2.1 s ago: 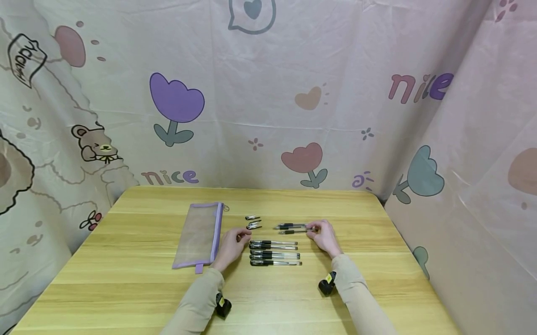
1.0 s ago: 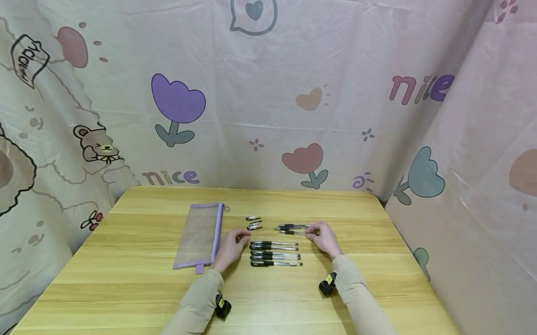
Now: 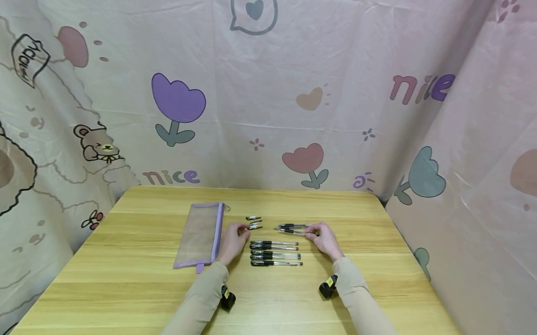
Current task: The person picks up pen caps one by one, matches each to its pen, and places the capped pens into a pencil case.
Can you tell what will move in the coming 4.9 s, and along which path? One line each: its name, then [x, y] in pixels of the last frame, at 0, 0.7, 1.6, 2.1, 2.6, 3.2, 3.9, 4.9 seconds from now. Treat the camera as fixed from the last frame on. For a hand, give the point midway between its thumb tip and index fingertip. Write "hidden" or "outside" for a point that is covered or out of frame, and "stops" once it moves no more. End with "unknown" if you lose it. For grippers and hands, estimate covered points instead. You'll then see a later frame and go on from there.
black gel pen: [298, 233] [298, 232] [298, 232] [298, 232] [297, 231] [290, 231] [287, 231] [284, 232]
right hand: [302, 236] [301, 236] [301, 237] [301, 237] [300, 235] [294, 233] [290, 234] [287, 235]

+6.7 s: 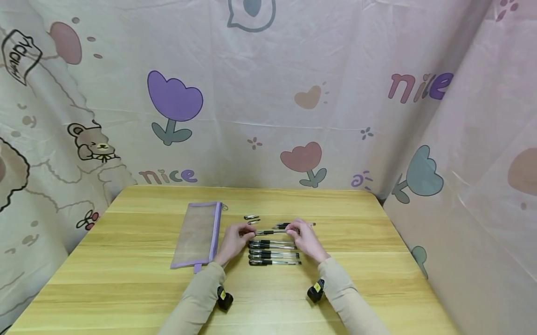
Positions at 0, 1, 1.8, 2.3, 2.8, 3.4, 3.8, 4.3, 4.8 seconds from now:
right hand: [281, 233] [281, 233] [278, 233] [278, 233] [284, 234] [285, 238] [285, 240] [286, 240] [291, 229]

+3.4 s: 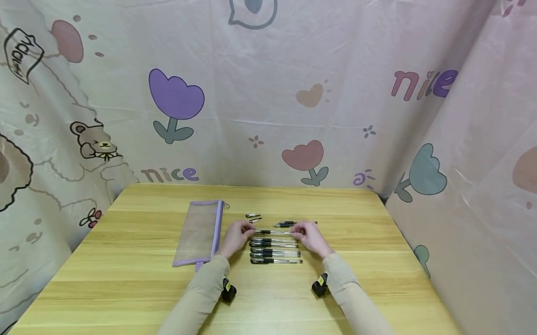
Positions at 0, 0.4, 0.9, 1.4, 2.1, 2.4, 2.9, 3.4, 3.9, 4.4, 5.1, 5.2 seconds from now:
right hand: [286, 237] [287, 238] [287, 239] [292, 228] [293, 226] [292, 227] [291, 228] [291, 228] [292, 229] [295, 229] stops

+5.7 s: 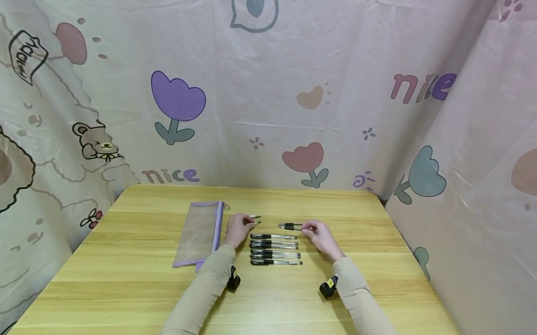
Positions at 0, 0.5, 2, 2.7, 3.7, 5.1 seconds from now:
black gel pen: [298, 229] [296, 228] [288, 228] [288, 227] [284, 227] [279, 227]
right hand: [297, 232] [295, 231] [287, 231] [287, 230] [284, 230] [279, 229]

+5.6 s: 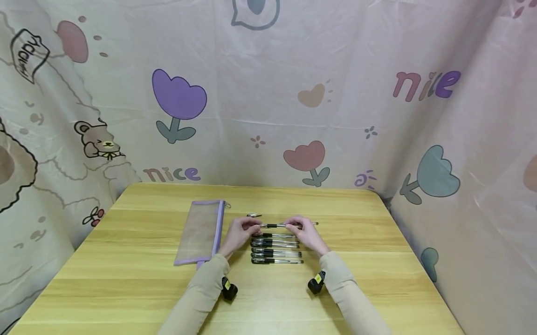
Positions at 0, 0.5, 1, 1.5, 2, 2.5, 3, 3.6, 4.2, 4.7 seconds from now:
left hand: [255, 228] [251, 226] [251, 229] [250, 228] [250, 228] [244, 221] [243, 221] [242, 221] [241, 221] [244, 217]
right hand: [280, 227] [286, 230] [286, 233] [286, 234] [286, 233] [297, 220] [297, 223] stops

